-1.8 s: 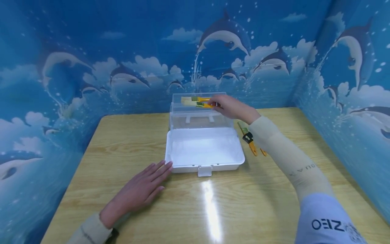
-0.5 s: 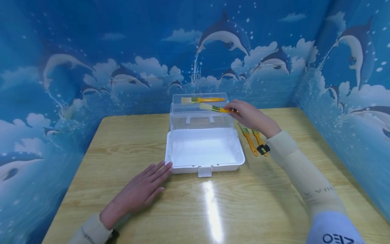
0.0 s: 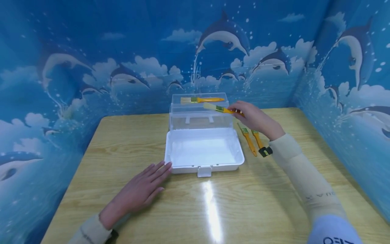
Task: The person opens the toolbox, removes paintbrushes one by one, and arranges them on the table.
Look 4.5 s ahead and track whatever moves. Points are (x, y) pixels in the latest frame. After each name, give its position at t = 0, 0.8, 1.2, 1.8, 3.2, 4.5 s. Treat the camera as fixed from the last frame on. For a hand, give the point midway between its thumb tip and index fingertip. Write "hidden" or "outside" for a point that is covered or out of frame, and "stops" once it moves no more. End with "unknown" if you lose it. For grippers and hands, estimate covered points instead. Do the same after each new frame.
orange-handled paintbrush: (224, 110) (227, 112) (228, 113) (234, 115) (252, 128) (260, 131)
right hand: (230, 114) (232, 116) (234, 116) (239, 119) (255, 131) (262, 133)

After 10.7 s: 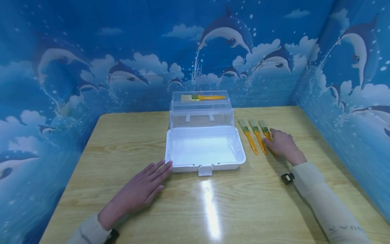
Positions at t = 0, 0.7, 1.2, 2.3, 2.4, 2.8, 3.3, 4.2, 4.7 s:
right hand: (267, 134) (258, 131) (252, 127) (237, 113) (236, 111) (228, 103) (222, 100) (212, 97) (209, 96)

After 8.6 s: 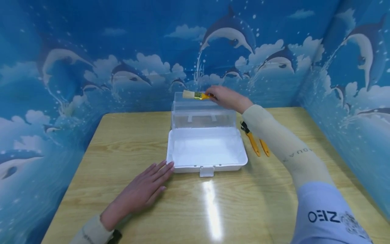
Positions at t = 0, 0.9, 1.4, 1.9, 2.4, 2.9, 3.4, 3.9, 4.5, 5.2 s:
orange-handled paintbrush: (205, 96) (208, 99) (212, 100) (215, 101) (219, 101) (224, 103) (228, 104) (231, 105) (238, 108) (244, 112)
right hand: (206, 98) (209, 102) (213, 103) (217, 103) (221, 104) (226, 105) (229, 107) (232, 108) (239, 110) (245, 114)

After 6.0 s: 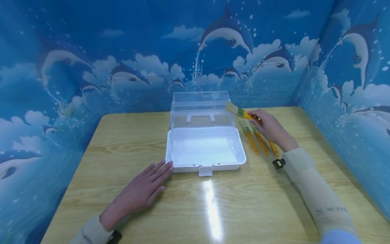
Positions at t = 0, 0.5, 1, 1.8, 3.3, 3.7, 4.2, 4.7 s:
orange-handled paintbrush: (247, 115) (251, 118) (255, 119) (261, 121) (273, 124) (275, 124) (279, 125) (281, 129)
right hand: (248, 118) (252, 120) (256, 122) (262, 124) (274, 127) (277, 127) (281, 128) (283, 133)

